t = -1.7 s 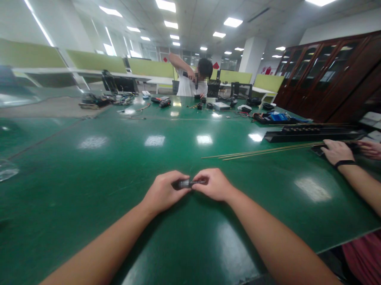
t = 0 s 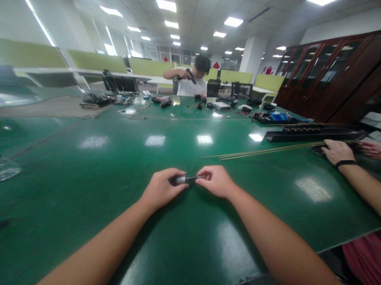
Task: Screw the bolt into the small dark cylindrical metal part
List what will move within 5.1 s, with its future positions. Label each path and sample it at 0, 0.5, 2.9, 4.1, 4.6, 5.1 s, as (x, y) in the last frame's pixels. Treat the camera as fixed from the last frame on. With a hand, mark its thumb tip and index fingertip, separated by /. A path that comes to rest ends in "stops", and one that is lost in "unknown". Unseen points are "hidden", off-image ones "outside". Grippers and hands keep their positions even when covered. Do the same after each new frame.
small dark cylindrical metal part with bolt shaft: (181, 180) (168, 165) outside outside (53, 227) (98, 194)
left hand: (186, 184)/(185, 176) (177, 165)/(172, 159) (188, 191)/(194, 191) unknown
right hand: (198, 180)/(197, 178) (196, 180)/(197, 177) (191, 195)/(193, 194) (238, 193)/(228, 178) (215, 173)/(209, 162) (183, 178)/(182, 181)

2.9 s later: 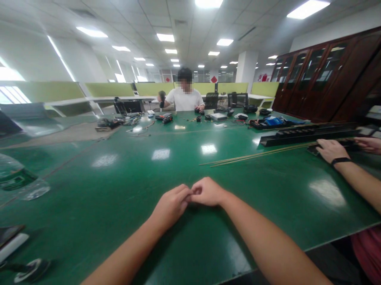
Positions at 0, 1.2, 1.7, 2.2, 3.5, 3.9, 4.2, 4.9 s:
small dark cylindrical metal part with bolt shaft: (31, 271) (31, 271) (81, 229) (112, 203) (182, 188) stops
right hand: (189, 200)/(192, 200) (232, 196)/(223, 184) (211, 180)/(205, 170) (182, 186)/(182, 189) (189, 190)/(186, 188) stops

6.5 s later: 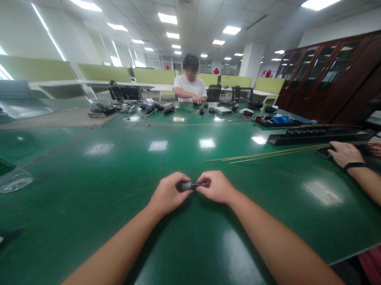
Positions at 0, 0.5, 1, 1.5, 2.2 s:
small dark cylindrical metal part with bolt shaft: (186, 186) (185, 185) (184, 184) (183, 183) (176, 175)
left hand: (190, 189)/(190, 184) (189, 189)/(189, 183) (187, 188)/(187, 182) (186, 187)/(186, 181) (184, 178)/(181, 171)

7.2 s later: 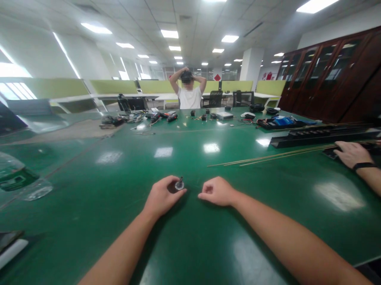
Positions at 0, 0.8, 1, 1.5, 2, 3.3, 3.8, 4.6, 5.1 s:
small dark cylindrical metal part with bolt shaft: (179, 185) (189, 196) (189, 194) stops
left hand: (186, 189)/(181, 184) (191, 200)/(195, 190) (192, 198)/(193, 190) (193, 200)/(193, 192) (195, 199)/(193, 193) (195, 198)/(194, 192) stops
right hand: (198, 197)/(204, 198) (200, 209)/(199, 203) (200, 210)/(198, 202) (199, 210)/(198, 203) (200, 208)/(200, 203) (199, 197)/(197, 194) stops

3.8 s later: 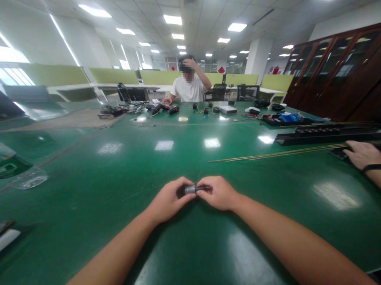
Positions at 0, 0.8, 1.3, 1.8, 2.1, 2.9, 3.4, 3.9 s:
small dark cylindrical metal part with bolt shaft: (190, 189) (188, 188) (188, 187) (188, 188) (187, 187) (186, 186) (181, 182) (164, 172)
left hand: (195, 194)/(194, 188) (193, 191)/(193, 186) (193, 191)/(193, 186) (192, 191)/(192, 186) (192, 191)/(192, 185) (190, 189)/(190, 184) (185, 185)/(184, 180) (163, 170)/(159, 172)

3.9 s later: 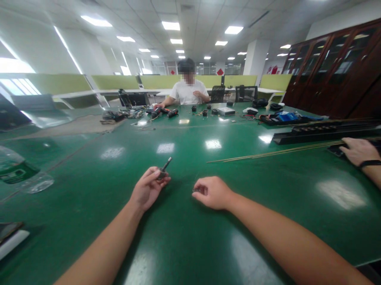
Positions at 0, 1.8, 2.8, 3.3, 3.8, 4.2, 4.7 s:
small dark cylindrical metal part with bolt shaft: (161, 173) outside outside (129, 227) (174, 197) (195, 183) (196, 193)
left hand: (161, 172)/(157, 174) (188, 196)/(196, 185) unknown
right hand: (194, 195)/(195, 192) (194, 194)/(194, 192) (193, 204)/(195, 197) (195, 203)/(194, 193) (197, 202)/(196, 192) (204, 194)/(203, 189) (205, 188)/(197, 174)

